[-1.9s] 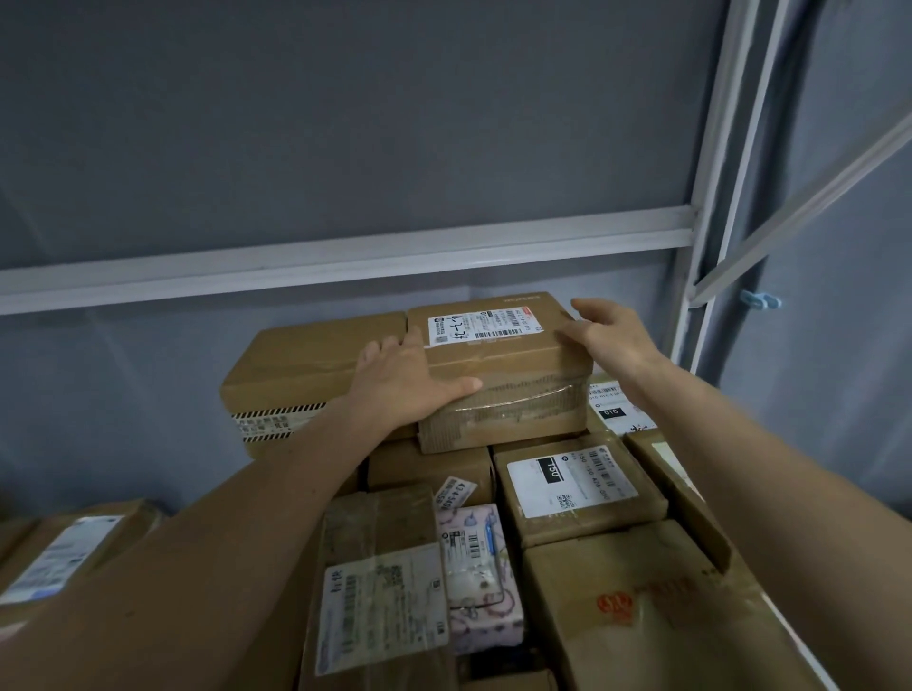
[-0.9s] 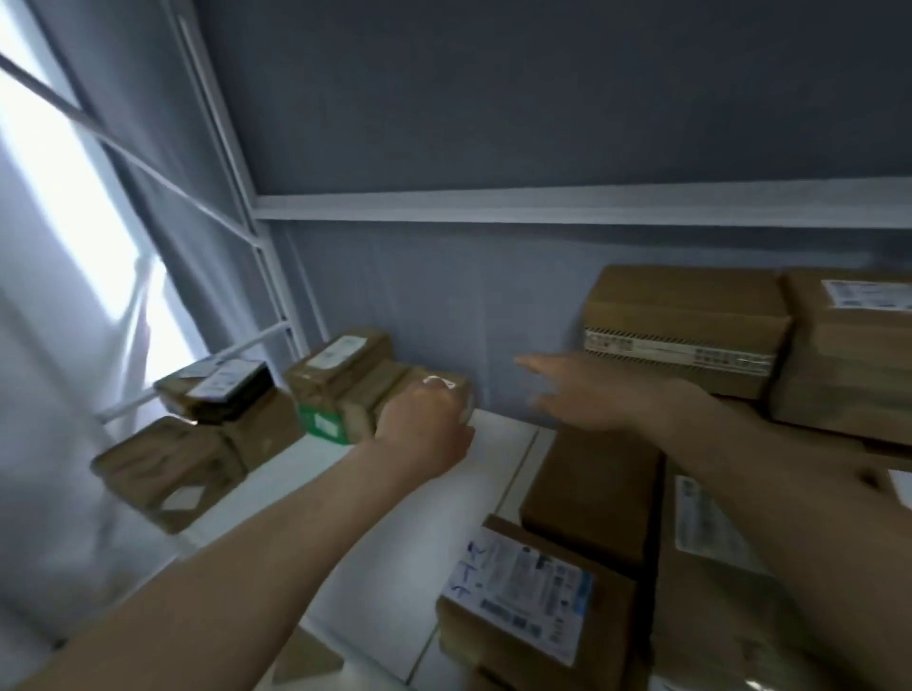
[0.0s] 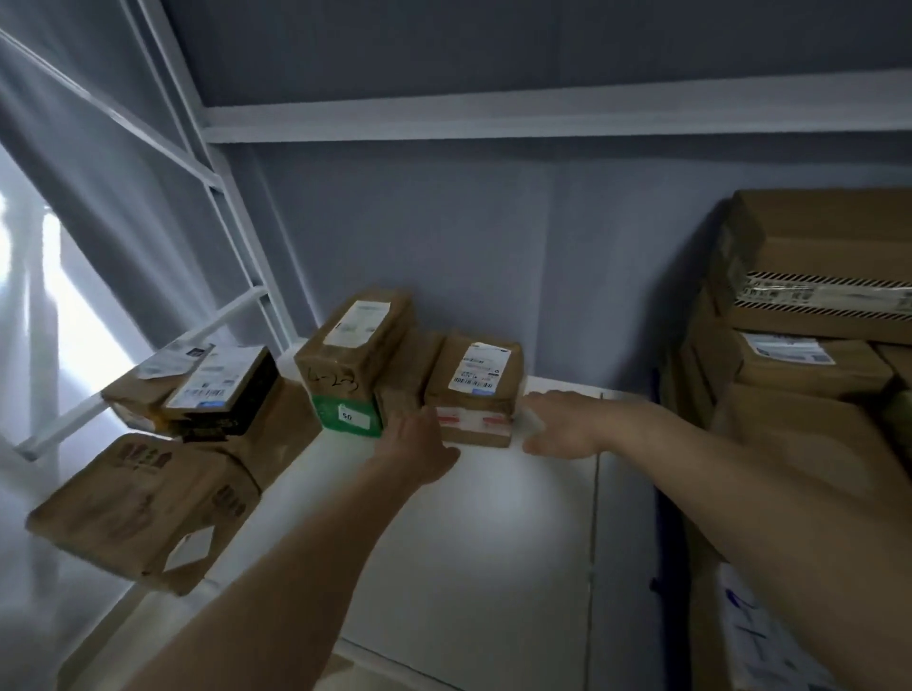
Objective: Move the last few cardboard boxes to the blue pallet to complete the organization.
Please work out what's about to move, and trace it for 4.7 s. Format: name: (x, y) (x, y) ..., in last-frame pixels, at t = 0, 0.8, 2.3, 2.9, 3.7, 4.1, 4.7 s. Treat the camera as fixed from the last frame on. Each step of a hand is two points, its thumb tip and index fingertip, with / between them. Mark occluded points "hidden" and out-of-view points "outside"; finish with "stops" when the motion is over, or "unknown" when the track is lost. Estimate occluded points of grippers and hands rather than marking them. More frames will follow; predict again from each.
small cardboard box with red-and-white tape: (476, 388) (483, 378) (649, 347) outside outside outside outside
left hand: (460, 449)/(444, 417) (482, 416)/(459, 385) (629, 368)/(592, 299) outside outside outside outside
right hand: (521, 440)/(519, 406) (501, 414)/(521, 398) (670, 372)/(698, 357) outside unknown

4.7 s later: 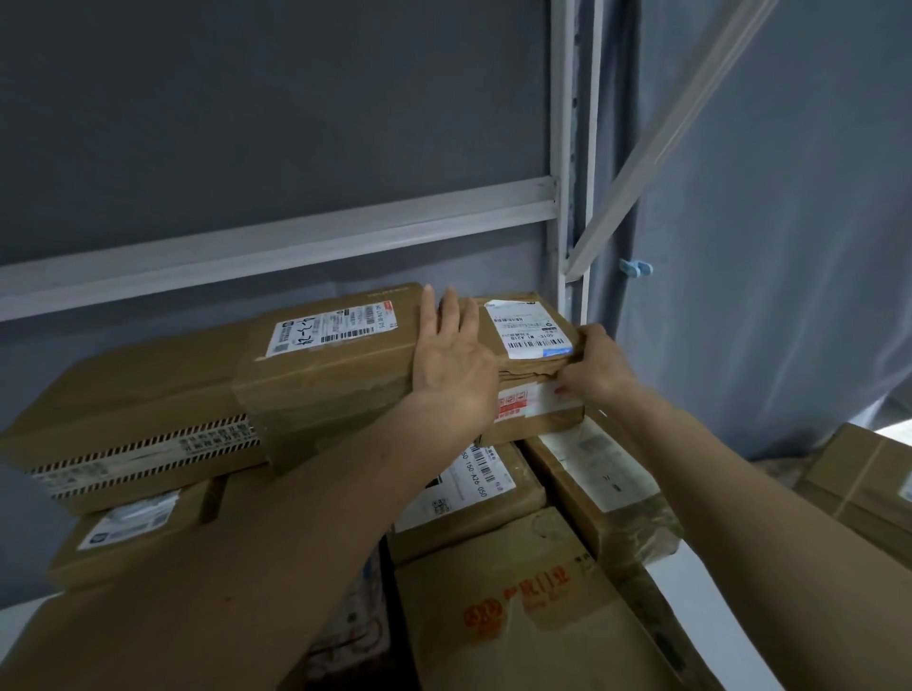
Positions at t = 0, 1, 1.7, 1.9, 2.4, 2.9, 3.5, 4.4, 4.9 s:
small cardboard box with red-and-white tape: (530, 363) (526, 382) (547, 374) stops
left hand: (495, 404)/(472, 372) (499, 366)/(500, 342) (104, 567)/(115, 526) outside outside outside outside outside outside
right hand: (559, 373)/(566, 341) (544, 364)/(538, 323) (210, 564)/(200, 476) (27, 653)/(13, 550) outside outside outside outside outside

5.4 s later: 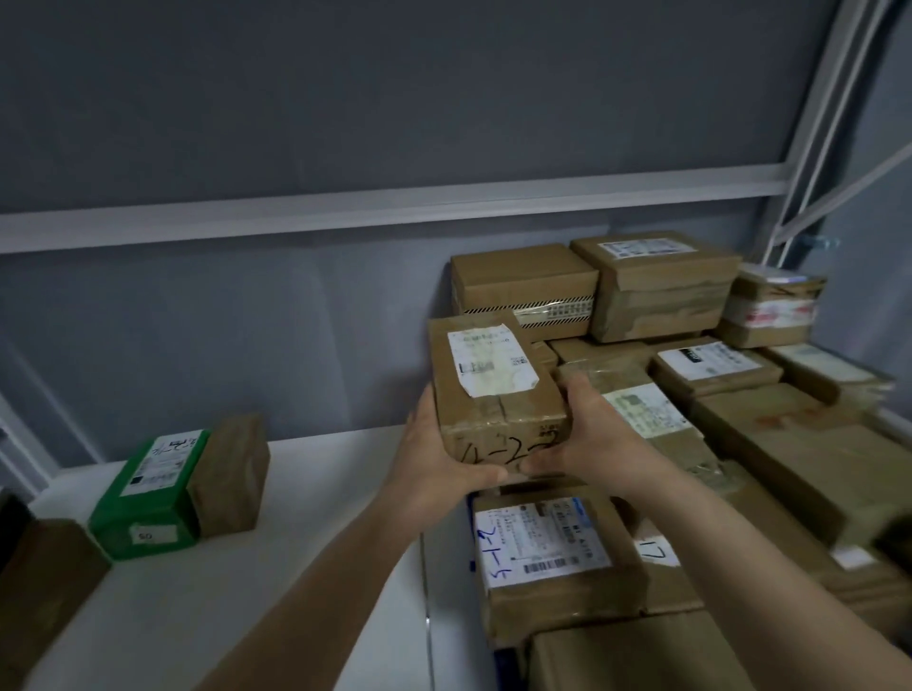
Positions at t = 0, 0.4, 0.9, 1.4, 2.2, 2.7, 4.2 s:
long cardboard box marked 4-2-3: (494, 388) (537, 392) (545, 395) (548, 397) hidden hidden hidden
small black-sided box with white label: outside outside outside outside outside outside (108, 479)
left hand: (519, 482)/(470, 378) (565, 477)/(513, 379) (578, 479)/(524, 387) (489, 486)/(431, 394) (108, 658)/(57, 577) outside (108, 541)/(58, 517)
right hand: (517, 464)/(537, 395) (571, 468)/(587, 399) (579, 472)/(603, 407) (516, 452)/(522, 350) (159, 612)/(173, 508) outside/(10, 567) (91, 540)/(90, 479)

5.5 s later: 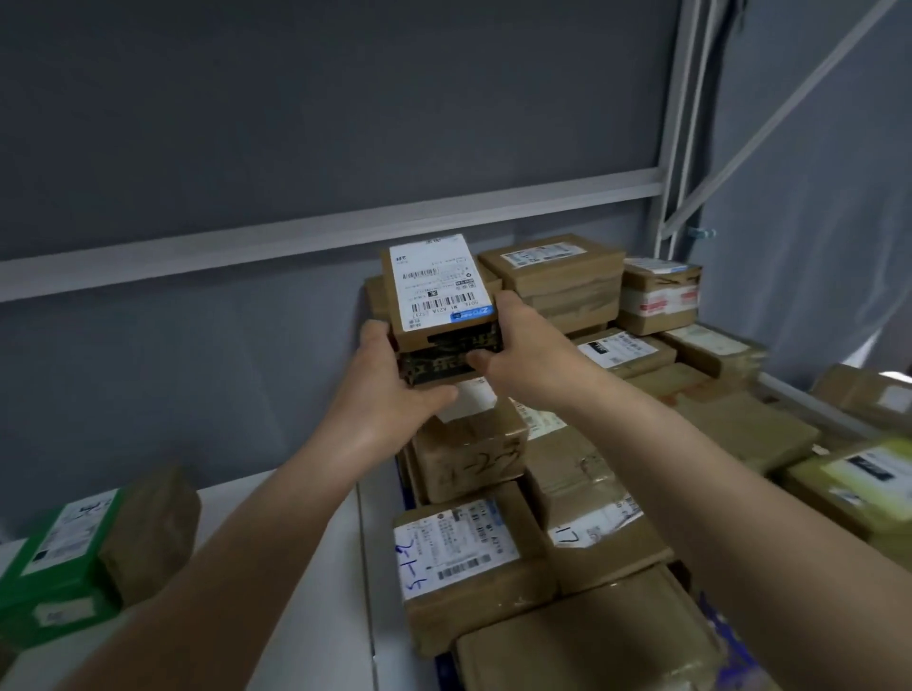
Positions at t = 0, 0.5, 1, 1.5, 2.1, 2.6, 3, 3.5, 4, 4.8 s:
small black-sided box with white label: (442, 306) (618, 323) (603, 367) (591, 371) (580, 376) (589, 378) stops
left hand: (456, 391)/(413, 330) (644, 387)/(606, 346) (639, 421)/(595, 385) (629, 421)/(584, 382) (626, 418)/(581, 370) (625, 396)/(588, 350) (472, 382)/(439, 328) (187, 568)/(158, 523) outside outside
right hand: (471, 351)/(471, 312) (657, 358)/(650, 325) (649, 397)/(635, 366) (641, 399)/(608, 339) (628, 396)/(594, 349) (611, 387)/(581, 345) (507, 367)/(475, 323) (260, 500)/(236, 440) outside outside

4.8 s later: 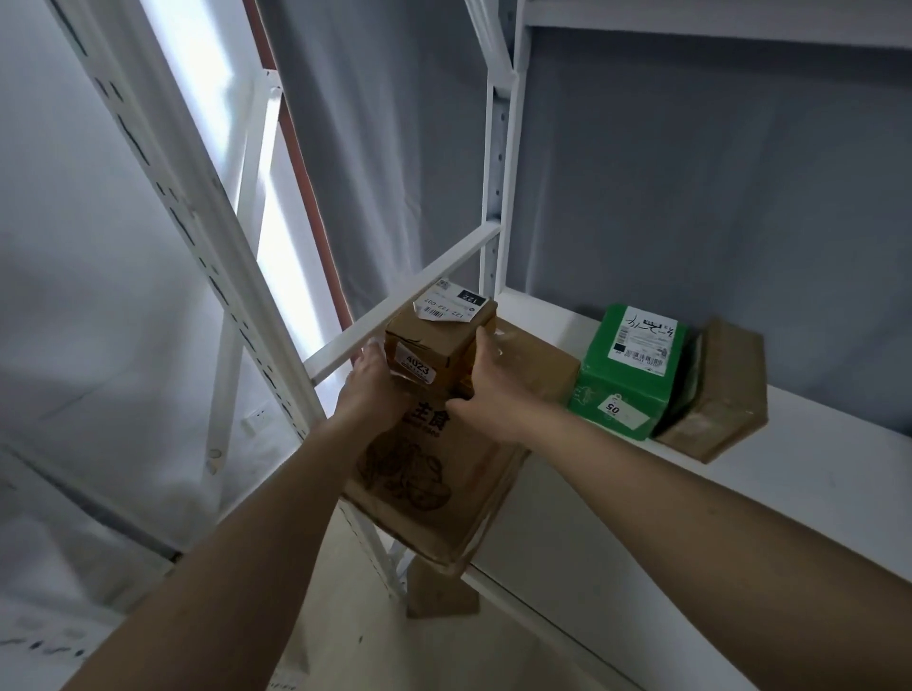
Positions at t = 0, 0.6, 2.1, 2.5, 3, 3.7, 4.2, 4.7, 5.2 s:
small brown-and-yellow box labeled 4023: (439, 336) (470, 333) outside hidden hidden hidden hidden hidden hidden
left hand: (415, 392)/(379, 338) (457, 388)/(437, 338) outside unknown
right hand: (446, 403)/(481, 322) (460, 384)/(519, 300) outside unknown

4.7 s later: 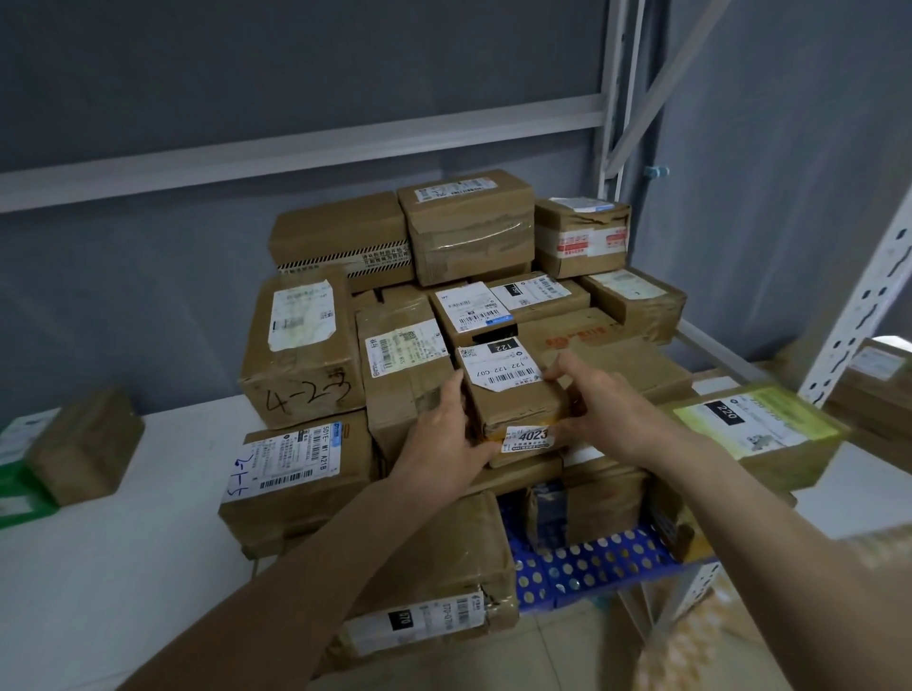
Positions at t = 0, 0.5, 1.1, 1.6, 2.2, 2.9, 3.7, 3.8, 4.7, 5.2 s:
cardboard box printed with Chinese text and food drawing: outside outside outside outside outside outside outside outside (5, 346) (197, 230)
left hand: (502, 447)/(471, 369) (491, 438)/(477, 377) (233, 463)/(214, 416) outside outside outside outside outside outside (162, 323)/(115, 255)
right hand: (549, 429)/(540, 380) (531, 420)/(522, 367) (248, 475)/(222, 423) (15, 579)/(12, 521) outside outside outside outside outside/(34, 259) (200, 282)/(256, 136)

